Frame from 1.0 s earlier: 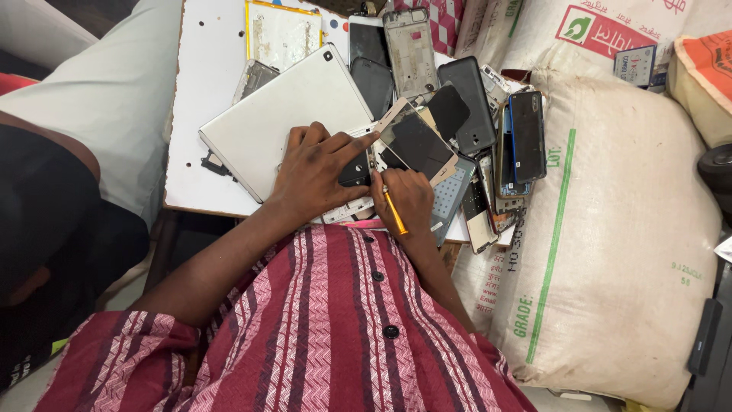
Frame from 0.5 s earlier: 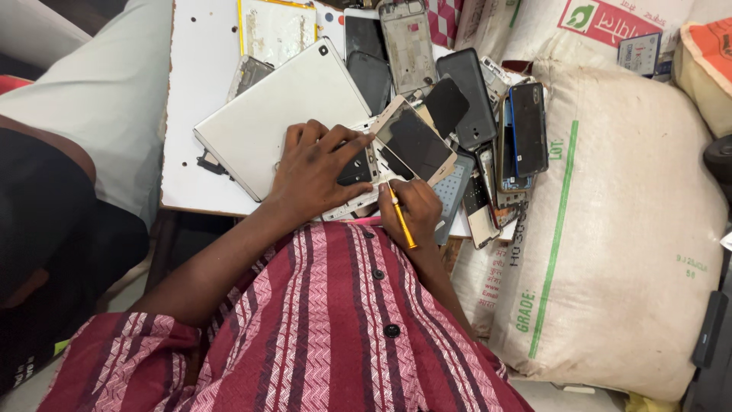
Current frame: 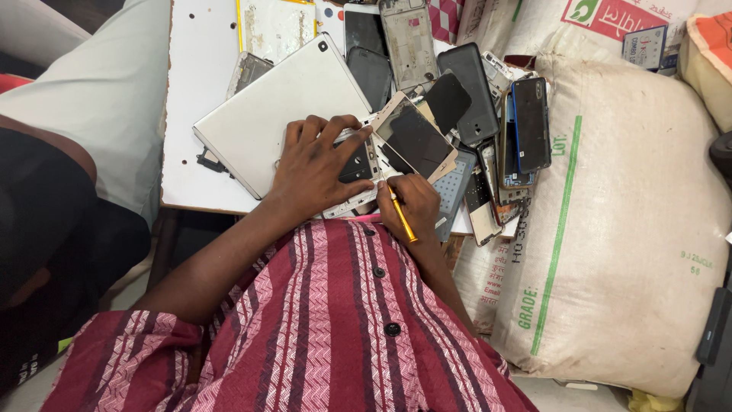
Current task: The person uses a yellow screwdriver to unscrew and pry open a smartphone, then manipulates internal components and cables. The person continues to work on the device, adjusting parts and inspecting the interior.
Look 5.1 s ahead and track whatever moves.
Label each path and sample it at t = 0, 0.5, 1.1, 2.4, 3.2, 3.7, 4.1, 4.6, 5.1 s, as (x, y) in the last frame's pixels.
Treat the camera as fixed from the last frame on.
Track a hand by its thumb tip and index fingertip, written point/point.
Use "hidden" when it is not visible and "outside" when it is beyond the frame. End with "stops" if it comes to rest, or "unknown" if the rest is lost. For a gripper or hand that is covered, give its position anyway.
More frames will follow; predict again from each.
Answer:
yellow screwdriver: (401, 216) (403, 217) (396, 208) (396, 216) (395, 205) (421, 215) (413, 214) (397, 204) (402, 205)
phone screen with gold bezel: (413, 137) (413, 137) (413, 137) (413, 137) (413, 137) (420, 148) stops
left hand: (371, 188)/(366, 128) (371, 188)/(366, 130) (370, 183)/(367, 129) (373, 183)/(368, 128) (369, 182)/(366, 129) (370, 190)/(363, 132) (368, 191)/(353, 137) stops
right hand: (382, 183)/(389, 186) (382, 183)/(387, 186) (377, 172)/(384, 181) (381, 177)/(388, 188) (376, 169)/(387, 181) (398, 184)/(403, 187) (389, 186)/(395, 185) (377, 182)/(382, 176) (377, 180)/(379, 177)

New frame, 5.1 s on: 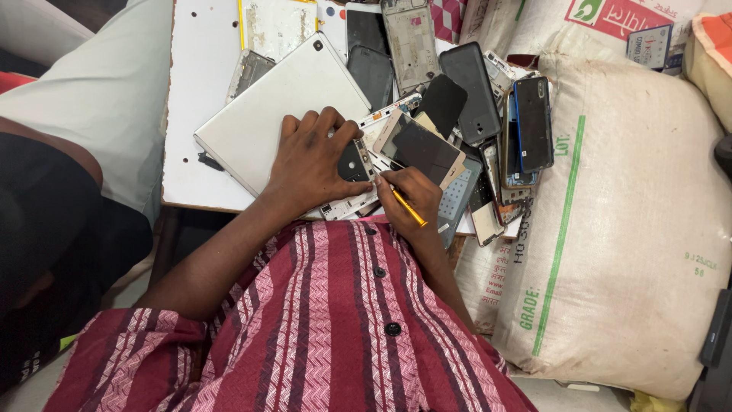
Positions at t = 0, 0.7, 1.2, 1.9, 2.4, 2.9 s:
yellow screwdriver: (405, 204) (400, 203) (400, 198) (401, 199) (401, 195) (397, 190)
right hand: (380, 178)/(381, 175) (377, 176)/(380, 174) (374, 172)/(378, 169) (375, 172)/(380, 171) (375, 169)/(378, 168) (370, 163)/(373, 161)

